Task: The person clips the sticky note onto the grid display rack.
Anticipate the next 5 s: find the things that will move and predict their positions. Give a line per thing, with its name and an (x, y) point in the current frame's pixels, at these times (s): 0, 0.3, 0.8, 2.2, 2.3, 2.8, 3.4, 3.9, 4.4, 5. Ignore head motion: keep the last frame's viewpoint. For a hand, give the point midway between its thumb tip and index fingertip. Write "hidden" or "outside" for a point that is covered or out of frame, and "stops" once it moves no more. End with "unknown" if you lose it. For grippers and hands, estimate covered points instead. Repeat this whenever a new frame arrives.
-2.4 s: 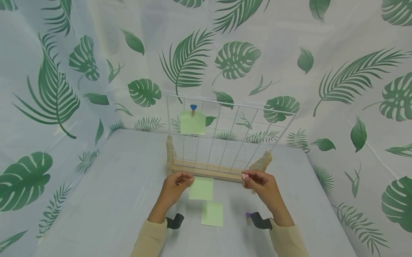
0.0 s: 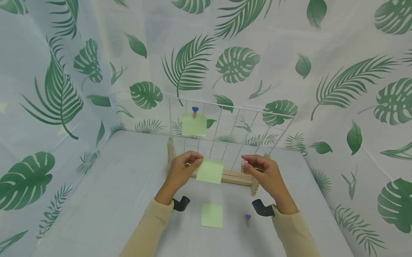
light green sticky note: (210, 171) (212, 169) (214, 163) (218, 151) (218, 151) (220, 147) (222, 144) (223, 139) (224, 136) (224, 133)
pink heart clothespin: (244, 165) (245, 165) (247, 159) (245, 152) (245, 152) (244, 148) (243, 143) (243, 137) (242, 133) (239, 129)
left hand: (209, 159) (210, 156) (212, 151) (217, 139) (217, 138) (218, 135) (220, 132) (221, 128) (221, 124) (222, 123)
right hand: (249, 163) (250, 163) (251, 157) (251, 151) (250, 150) (250, 147) (249, 142) (248, 134) (248, 131) (248, 127)

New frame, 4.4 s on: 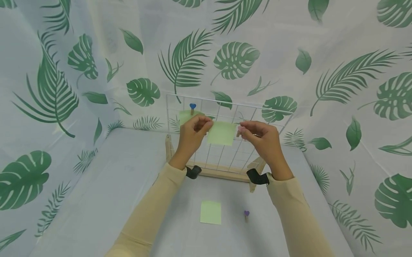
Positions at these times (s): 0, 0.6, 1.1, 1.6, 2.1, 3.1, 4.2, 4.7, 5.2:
light green sticky note: (222, 133) (222, 131) (222, 129) stops
pink heart clothespin: (240, 131) (238, 126) (235, 121) (232, 116) (227, 116) stops
left hand: (219, 122) (220, 120) (220, 118) (221, 117) (221, 117) (222, 116) (220, 121) (221, 129) (221, 139)
right hand: (247, 128) (246, 124) (244, 119) (242, 113) (236, 112) (234, 110) (241, 122) (243, 130) (244, 140)

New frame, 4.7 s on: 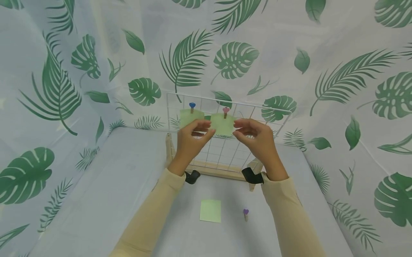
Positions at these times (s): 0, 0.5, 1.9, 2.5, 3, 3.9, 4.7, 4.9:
left hand: (220, 127) (220, 137) (218, 159) (218, 165) (217, 169) (215, 177) (216, 182) (216, 184)
right hand: (242, 129) (242, 139) (248, 162) (250, 168) (252, 171) (251, 179) (251, 184) (251, 185)

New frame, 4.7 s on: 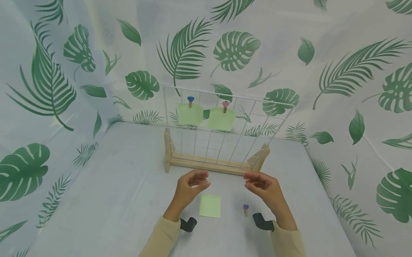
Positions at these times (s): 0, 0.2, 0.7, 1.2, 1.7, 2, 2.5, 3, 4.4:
left hand: (215, 178) (215, 180) (215, 183) (215, 185) (215, 187) (215, 189) (214, 190) (213, 192) (210, 196)
right hand: (251, 180) (251, 181) (252, 183) (251, 185) (252, 188) (252, 190) (253, 194) (254, 200) (254, 207)

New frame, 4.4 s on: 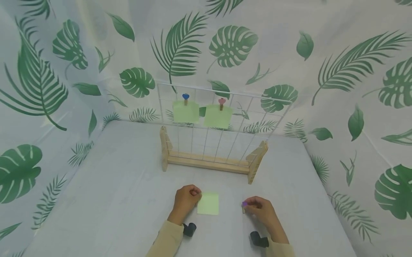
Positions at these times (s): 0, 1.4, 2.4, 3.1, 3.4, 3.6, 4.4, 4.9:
light green sticky note: (208, 203) (214, 198) (222, 192) (225, 188) (227, 186) (228, 183) (232, 174) (234, 168)
purple heart clothespin: (245, 206) (251, 195) (255, 187) (257, 181) (259, 177) (260, 176) (263, 171) (263, 167)
left hand: (207, 194) (214, 187) (222, 180) (226, 176) (227, 173) (228, 171) (231, 162) (233, 157)
right hand: (252, 204) (258, 194) (262, 184) (264, 178) (265, 175) (266, 173) (269, 167) (270, 165)

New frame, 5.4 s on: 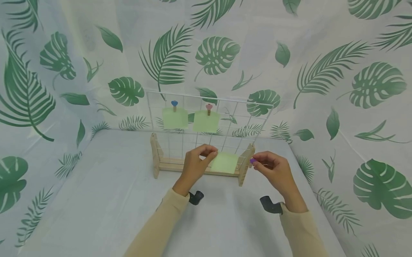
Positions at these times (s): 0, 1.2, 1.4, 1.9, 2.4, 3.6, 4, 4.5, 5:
light green sticky note: (225, 163) (233, 150) (234, 148) (235, 143) (236, 139) (238, 132) (239, 130) (240, 127) (240, 127)
purple heart clothespin: (252, 163) (254, 149) (254, 147) (252, 143) (252, 137) (254, 125) (254, 122) (252, 117) (248, 114)
left hand: (224, 152) (231, 140) (232, 138) (233, 133) (234, 129) (237, 122) (238, 120) stops
right hand: (259, 160) (260, 148) (261, 146) (261, 142) (261, 136) (263, 124) (263, 121) (262, 115) (259, 112)

